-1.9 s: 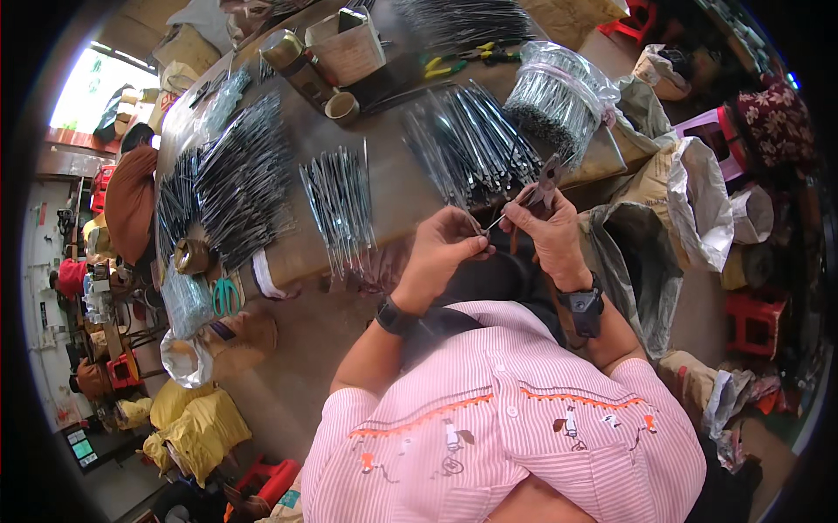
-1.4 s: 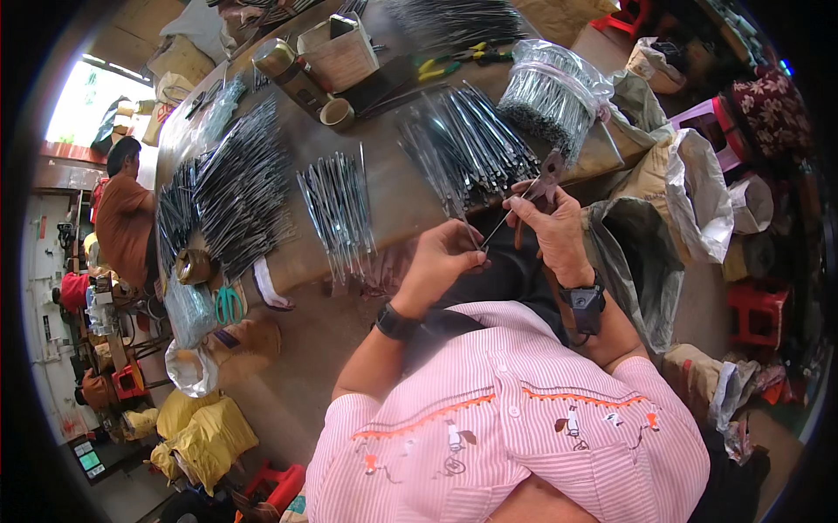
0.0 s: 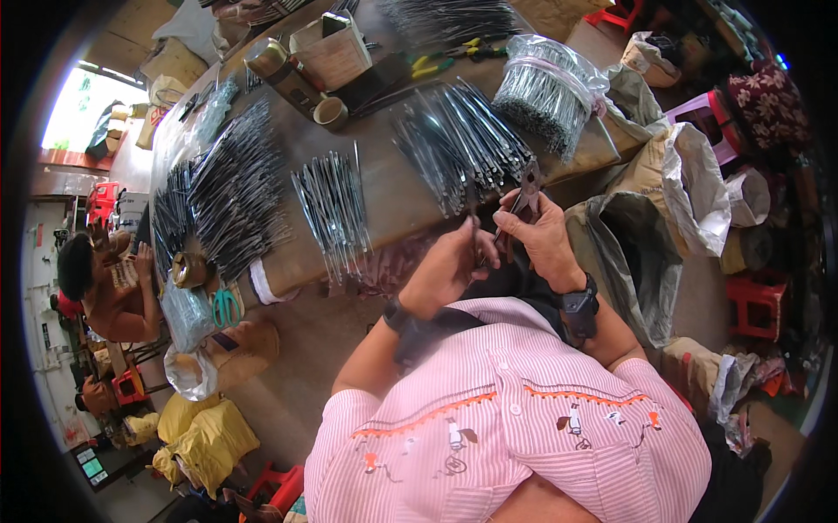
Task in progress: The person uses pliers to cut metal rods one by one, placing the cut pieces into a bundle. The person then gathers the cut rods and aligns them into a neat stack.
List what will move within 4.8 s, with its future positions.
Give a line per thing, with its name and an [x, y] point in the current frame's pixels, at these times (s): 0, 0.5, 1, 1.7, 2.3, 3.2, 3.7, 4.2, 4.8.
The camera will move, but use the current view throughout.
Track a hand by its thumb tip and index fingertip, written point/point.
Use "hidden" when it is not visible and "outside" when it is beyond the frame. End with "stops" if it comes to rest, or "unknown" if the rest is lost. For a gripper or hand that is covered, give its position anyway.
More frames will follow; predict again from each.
pliers with brown handles: [526, 195] [538, 211] [538, 236] [515, 238] [515, 235] [490, 232] [501, 213] [526, 211] [532, 210]
flat metal rod: [473, 220] [512, 220] [546, 264] [538, 247] [537, 244] [476, 213] [331, 202] hidden hidden
thin metal wire rod: [503, 225] [512, 205] [524, 208] [514, 199] [513, 200] [467, 213] hidden hidden hidden
left hand: [477, 222]/[490, 240] [488, 234]/[486, 231] [491, 238]/[496, 228] [484, 235]/[486, 227] [486, 235]/[488, 232] [442, 262]/[432, 237] [356, 220]/[361, 228] [386, 209]/[365, 202] [450, 202]/[424, 183]
right hand: [500, 216]/[504, 204] [525, 212]/[513, 212] [537, 278]/[517, 245] [530, 267]/[510, 239] [530, 261]/[522, 244] [508, 253]/[499, 234] [513, 244]/[497, 217] [530, 243]/[514, 219] [534, 238]/[519, 217]

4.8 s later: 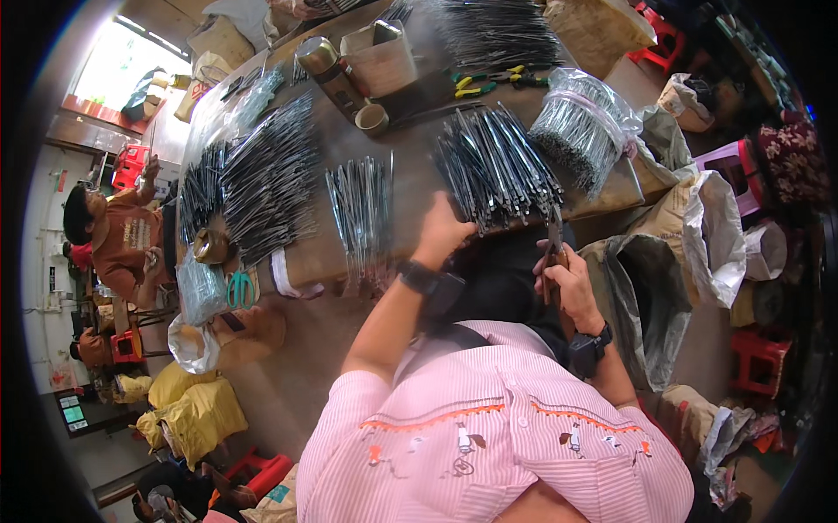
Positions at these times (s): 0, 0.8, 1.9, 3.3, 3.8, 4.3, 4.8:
pliers with brown handles: [553, 242] [605, 232] [625, 199] [587, 214] [576, 214] [580, 221] [572, 223]
flat metal rod: hidden [446, 204] [453, 211] [482, 202] [480, 205] [514, 233] [481, 247]
thin metal wire rod: hidden hidden [613, 178] [540, 221] [528, 230] [541, 246] [542, 238]
left hand: [476, 224]/[453, 202] [457, 242]/[451, 226] [452, 253]/[458, 236] [510, 247]/[508, 234] [505, 250]/[503, 240] [519, 279]/[526, 262] [520, 246]/[514, 254]
right hand: [551, 269]/[539, 247] [603, 247]/[592, 234] [621, 182]/[613, 180] [552, 217]/[556, 213] [545, 222]/[549, 212] [555, 228]/[553, 217] [543, 233]/[546, 225]

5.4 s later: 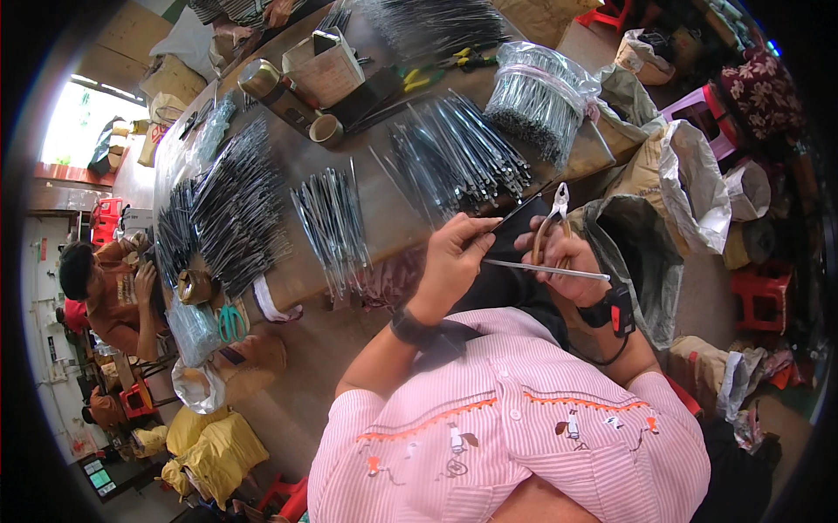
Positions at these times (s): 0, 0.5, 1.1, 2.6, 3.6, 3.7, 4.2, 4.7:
pliers with brown handles: [555, 218] [523, 234] [512, 230] [554, 214] [594, 137] [599, 156] [579, 143] [534, 178]
flat metal rod: [545, 269] [546, 266] [539, 240] hidden hidden hidden hidden hidden
thin metal wire rod: [522, 205] [516, 204] [499, 206] hidden hidden hidden hidden hidden
flat metal rod: hidden hidden hidden [384, 178] [393, 191] [385, 193] [412, 201] [441, 203]
thin metal wire rod: hidden hidden hidden hidden hidden [578, 143] [555, 142] [489, 217]
left hand: [491, 238]/[497, 222] [487, 237]/[493, 219] [485, 238]/[484, 222] [399, 211]/[382, 198] [396, 232]/[395, 227] [390, 236]/[388, 231] [422, 240]/[419, 233] [475, 246]/[468, 234]
right hand: [555, 250]/[534, 228] [536, 261]/[521, 225] [529, 253]/[525, 241] [549, 247]/[542, 239] [574, 149]/[577, 143] [581, 156]/[581, 152] [559, 147]/[559, 149] [507, 198]/[510, 189]

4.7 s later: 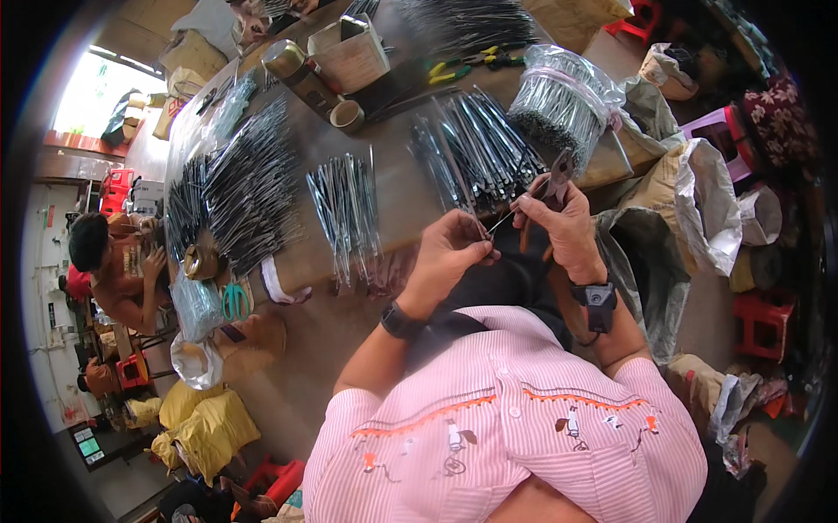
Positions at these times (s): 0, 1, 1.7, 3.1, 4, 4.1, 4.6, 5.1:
pliers with brown handles: [554, 183] [549, 194] [550, 223] [517, 236] [509, 225] [515, 225] [579, 206] [584, 165]
flat metal rod: [458, 199] [486, 217] [505, 247] [506, 205] hidden hidden hidden hidden
thin metal wire rod: [505, 217] [511, 232] [509, 213] [489, 211] hidden hidden hidden hidden
left hand: [489, 245]/[483, 232] [499, 266]/[502, 246] [490, 240]/[490, 231] [468, 242]/[463, 227] [438, 191]/[421, 187] [434, 188]/[423, 187] [412, 207]/[412, 201] [422, 229]/[426, 214]
right hand: [525, 200]/[529, 191] [522, 210]/[520, 198] [554, 206]/[534, 210] [524, 256]/[513, 231] [516, 261]/[500, 230] [517, 259]/[502, 231] [581, 213]/[565, 200] [566, 163]/[565, 169]

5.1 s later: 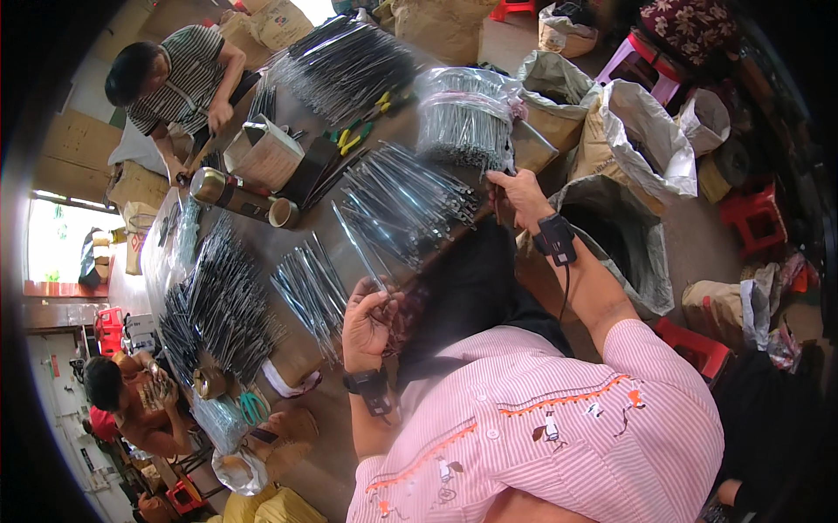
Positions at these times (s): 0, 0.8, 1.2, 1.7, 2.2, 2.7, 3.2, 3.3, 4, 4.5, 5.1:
pliers with brown handles: [507, 167] [528, 161] [513, 184] [485, 215] [498, 216] [488, 233] [492, 217] [485, 222] [483, 230] [495, 246] [483, 265]
flat metal rod: [359, 248] [376, 255] [406, 256] [411, 255] [393, 261] [418, 272] [417, 270] [428, 267] [423, 298] [494, 277] [499, 276]
thin metal wire rod: hidden [506, 146] [493, 175] [459, 256] [458, 258] [459, 271] [458, 271] [460, 272] [465, 237] [467, 239] [465, 232]
left hand: [380, 293]/[379, 278] [397, 301]/[395, 286] [423, 292]/[426, 276] [442, 285]/[435, 277] [436, 287]/[430, 281] [451, 295]/[445, 282] [448, 303]/[444, 286] [455, 304]/[451, 284] [452, 276]/[452, 275] [454, 279]/[455, 267] [443, 276]/[447, 263]
right hand: [489, 174]/[490, 179] [515, 144]/[508, 148] [497, 176]/[494, 182] [466, 237]/[467, 228] [469, 238]/[471, 235] [462, 262]/[465, 257] [472, 240]/[469, 229] [469, 246]/[466, 235] [461, 255]/[460, 244] [502, 263]/[476, 264] [507, 282]/[476, 251]

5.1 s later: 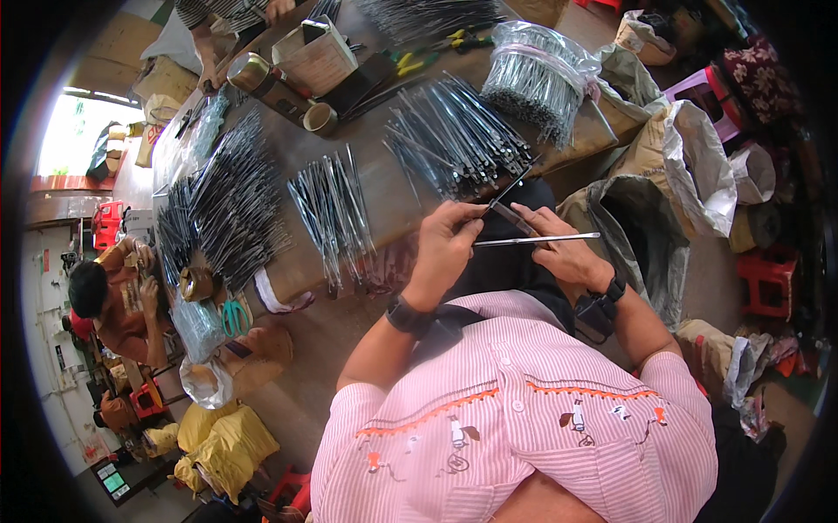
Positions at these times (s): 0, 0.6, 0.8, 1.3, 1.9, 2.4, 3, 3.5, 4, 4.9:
pliers with brown handles: [520, 224] [519, 215] [498, 208] [505, 195] [528, 197] [592, 171] [585, 109] [588, 110] [602, 130] [598, 144]
flat metal rod: [537, 239] [499, 186] [477, 181] [353, 198] hidden hidden hidden hidden hidden hidden
thin metal wire rod: [513, 184] [482, 193] [466, 182] hidden hidden hidden hidden hidden hidden hidden
flat metal rod: hidden hidden [411, 193] [411, 193] [408, 172] [407, 177] [424, 184] [414, 192] [414, 193] [407, 200]
left hand: [480, 222]/[487, 210] [479, 230]/[466, 208] [450, 230]/[442, 212] [373, 220]/[367, 212] [428, 200]/[414, 190] [409, 202]/[414, 194] [430, 222]/[428, 208] [418, 232]/[417, 221] [421, 235]/[420, 226] [418, 243]/[417, 235]
right hand: [539, 249]/[516, 208] [529, 237]/[523, 222] [510, 230]/[502, 215] [517, 227]/[499, 209] [535, 237]/[525, 225] [596, 185]/[580, 172] [567, 124]/[574, 130] [565, 126]/[575, 122] [580, 135]/[585, 131] [575, 142]/[577, 145]

